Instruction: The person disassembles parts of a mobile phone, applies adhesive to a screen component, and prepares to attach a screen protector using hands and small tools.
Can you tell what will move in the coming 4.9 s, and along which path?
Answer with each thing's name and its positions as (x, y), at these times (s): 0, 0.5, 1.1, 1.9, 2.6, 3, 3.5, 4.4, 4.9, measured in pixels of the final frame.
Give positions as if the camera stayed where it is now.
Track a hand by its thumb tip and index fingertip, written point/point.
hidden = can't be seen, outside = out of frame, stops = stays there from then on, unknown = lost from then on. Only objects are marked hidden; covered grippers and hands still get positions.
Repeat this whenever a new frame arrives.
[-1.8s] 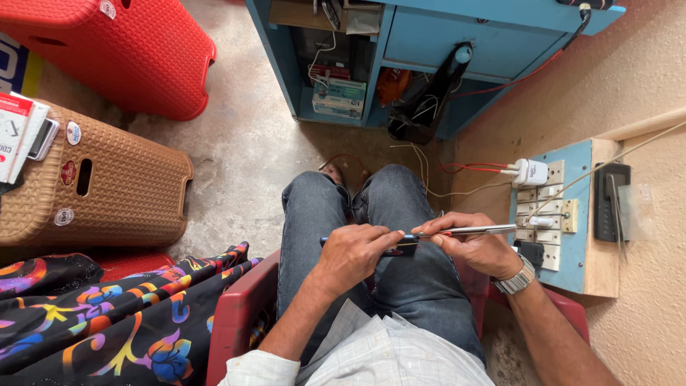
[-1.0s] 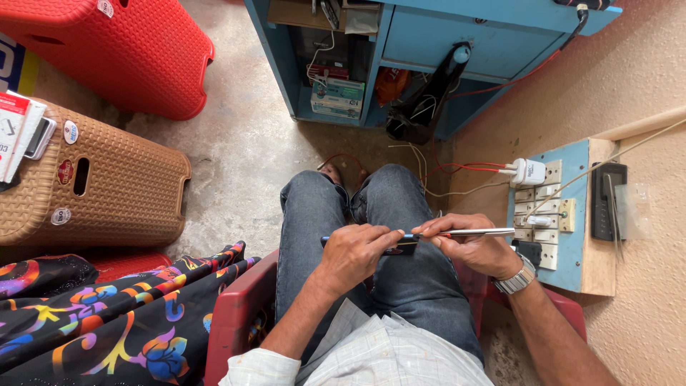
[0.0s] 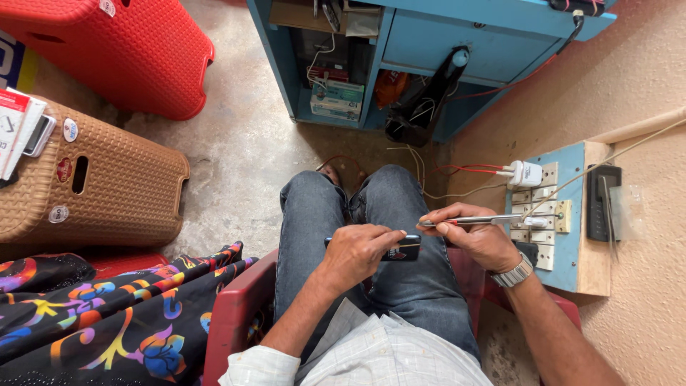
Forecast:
metal tweezers: (472, 220) (472, 243) (468, 248) (459, 250) (473, 248) (474, 246) (474, 250) (472, 244) (471, 244)
right hand: (442, 225)/(432, 221) (443, 243)/(434, 233) (436, 248)/(431, 236) (428, 251)/(419, 246) (439, 250)/(432, 240) (436, 251)/(429, 243) (434, 249)/(428, 239) (435, 250)/(428, 242) (440, 254)/(431, 248)

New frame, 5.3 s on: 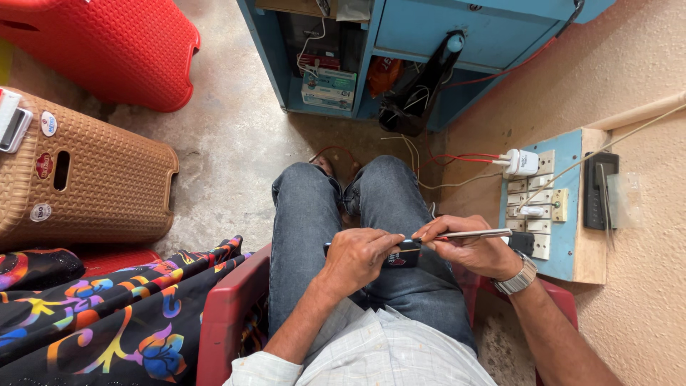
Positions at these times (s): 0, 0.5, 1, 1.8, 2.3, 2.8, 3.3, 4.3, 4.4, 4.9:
metal tweezers: (465, 235) (472, 231) (477, 255) (476, 265) (473, 275) (474, 263) (468, 276) (473, 254) (474, 256) (469, 269)
right hand: (436, 246)/(427, 241) (437, 241)/(429, 232) (438, 256)/(430, 245) (431, 262)/(425, 253) (426, 262)/(422, 252) (430, 261)/(424, 249) (426, 261)/(423, 250) (436, 254)/(428, 242) (435, 255)/(428, 243) (425, 259)/(421, 245)

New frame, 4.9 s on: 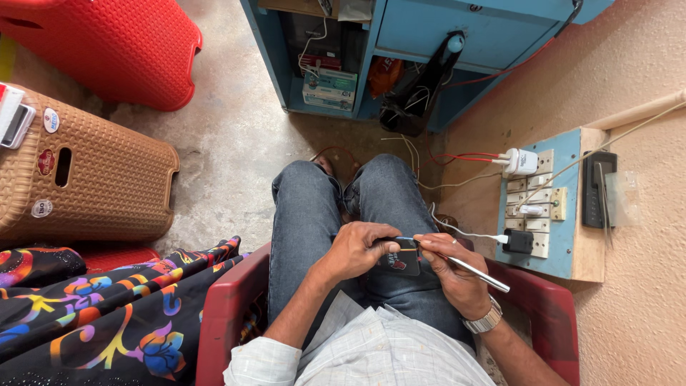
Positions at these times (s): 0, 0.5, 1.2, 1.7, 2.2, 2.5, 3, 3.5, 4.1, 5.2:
metal tweezers: (467, 267) (469, 255) (467, 242) (461, 253) (469, 246) (473, 244) (475, 253) (475, 261) (474, 261) (468, 272)
right hand: (424, 257)/(420, 243) (428, 250)/(421, 238) (429, 249)/(421, 239) (421, 255)/(415, 243) (431, 250)/(424, 241) (436, 251)/(428, 242) (436, 256)/(429, 247) (431, 262)/(427, 252) (430, 261)/(425, 248) (425, 262)/(422, 252)

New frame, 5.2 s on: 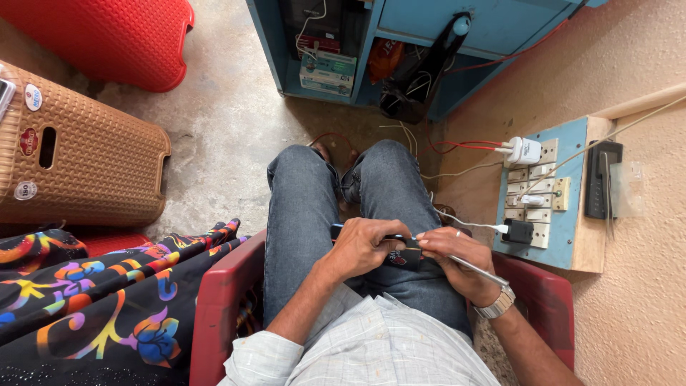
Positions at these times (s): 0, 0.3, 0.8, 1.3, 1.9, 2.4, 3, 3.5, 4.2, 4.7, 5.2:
metal tweezers: (468, 265) (470, 254) (467, 250) (464, 251) (468, 248) (475, 243) (468, 253) (477, 251) (477, 269) (475, 265) (467, 272)
right hand: (425, 254)/(423, 244) (427, 250)/(424, 238) (426, 248)/(424, 239) (423, 248)/(420, 238) (429, 248)/(425, 238) (438, 245)/(432, 235) (426, 252)/(423, 242) (438, 254)/(432, 245) (431, 263)/(429, 253) (428, 261)/(427, 249) (424, 259)/(422, 248)

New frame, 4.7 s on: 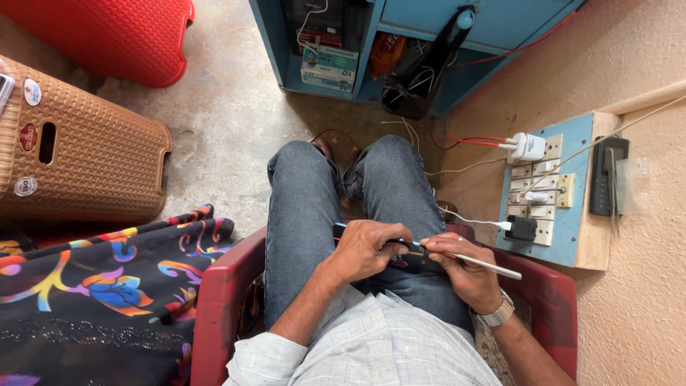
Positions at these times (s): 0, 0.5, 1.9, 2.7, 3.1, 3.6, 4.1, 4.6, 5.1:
metal tweezers: (477, 263) (469, 270) (482, 255) (478, 253) (476, 253) (467, 274) (463, 283) (457, 286) (453, 287)

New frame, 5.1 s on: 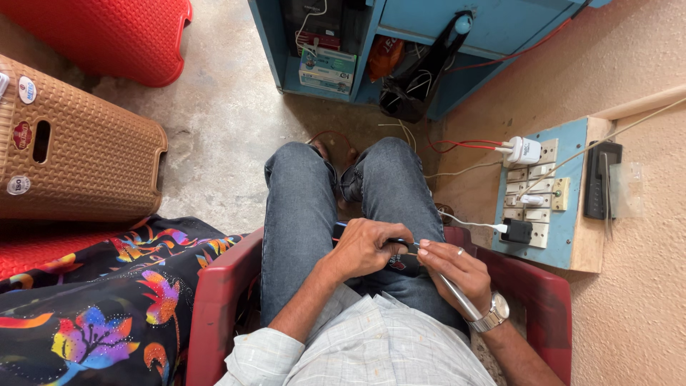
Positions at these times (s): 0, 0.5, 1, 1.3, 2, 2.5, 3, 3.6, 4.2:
metal tweezers: (452, 288) (452, 287) (457, 282) (460, 277) (495, 283) (428, 273) (425, 283) (442, 284) (441, 284)
right hand: (420, 260)/(419, 249) (419, 258)/(422, 249) (421, 256)/(425, 245) (422, 255)/(426, 243) (449, 260)/(447, 250) (415, 260)/(418, 243) (415, 264)/(418, 248) stops

